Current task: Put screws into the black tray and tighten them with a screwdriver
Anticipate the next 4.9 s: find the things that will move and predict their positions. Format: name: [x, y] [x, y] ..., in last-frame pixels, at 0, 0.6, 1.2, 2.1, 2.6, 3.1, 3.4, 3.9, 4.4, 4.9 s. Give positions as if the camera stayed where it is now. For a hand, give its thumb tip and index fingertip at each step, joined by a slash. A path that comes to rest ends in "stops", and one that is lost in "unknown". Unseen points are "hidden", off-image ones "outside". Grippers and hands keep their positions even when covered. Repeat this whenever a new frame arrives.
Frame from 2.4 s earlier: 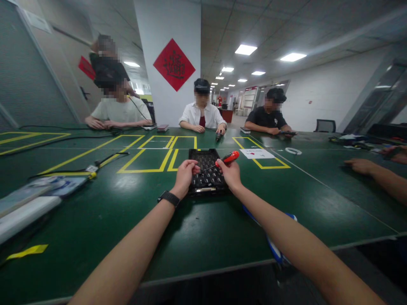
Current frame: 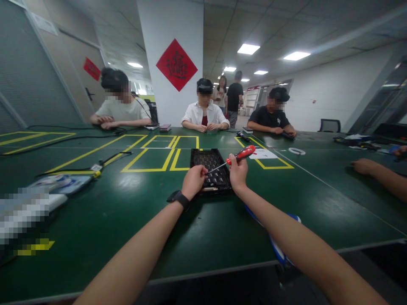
red and black screwdriver: [232, 160] [227, 158] [232, 158] [228, 159] [230, 159] [230, 159] [229, 158] [221, 154] stops
left hand: [205, 176]/[207, 174] [206, 177]/[209, 174] [211, 166]/[214, 178] [217, 170]/[215, 185] [216, 169]/[216, 184] [218, 171]/[216, 184] [221, 181]/[217, 181] [219, 179]/[216, 180] stops

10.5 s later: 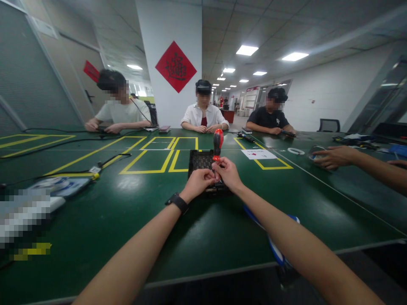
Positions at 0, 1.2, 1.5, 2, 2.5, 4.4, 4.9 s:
red and black screwdriver: [217, 157] [215, 156] [217, 156] [215, 156] [215, 156] [184, 166] [184, 167]
left hand: [217, 180]/[215, 180] [216, 180]/[217, 179] [217, 181]/[216, 180] [216, 180]/[217, 179] [215, 177]/[217, 178] [184, 171]/[181, 178] [185, 172]/[181, 179]

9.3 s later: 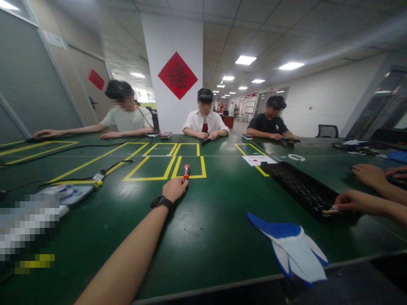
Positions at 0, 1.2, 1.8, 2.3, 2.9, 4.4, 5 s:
red and black screwdriver: [186, 175] [189, 175] [190, 175] [190, 173] [184, 174] [224, 163] [226, 171]
black tray: [303, 188] [303, 188] [303, 188] [303, 189] [290, 184] [209, 183] [208, 185]
small gold and silver component: [330, 212] [327, 209] [320, 188] [296, 180] stops
left hand: [189, 180]/[184, 187] [189, 180]/[184, 188] [189, 180]/[184, 187] [189, 179]/[184, 185] [186, 178]/[183, 184] [198, 169]/[198, 175] [188, 179]/[188, 171]
right hand: [333, 207]/[338, 211] [330, 209]/[330, 209] [323, 192]/[322, 196] [312, 181]/[318, 180] [299, 174]/[302, 181] [220, 160]/[219, 169] [225, 171]/[232, 177]

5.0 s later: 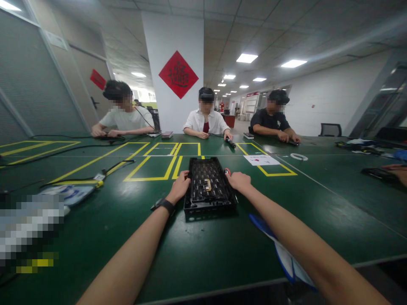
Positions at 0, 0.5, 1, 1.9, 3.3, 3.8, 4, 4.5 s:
red and black screwdriver: [228, 173] [229, 183] stops
small gold and silver component: [207, 185] [206, 183] [200, 191] [200, 204] stops
right hand: [226, 172]/[234, 178] [206, 184]/[210, 183] [207, 194]/[203, 188] [205, 203]/[204, 203] stops

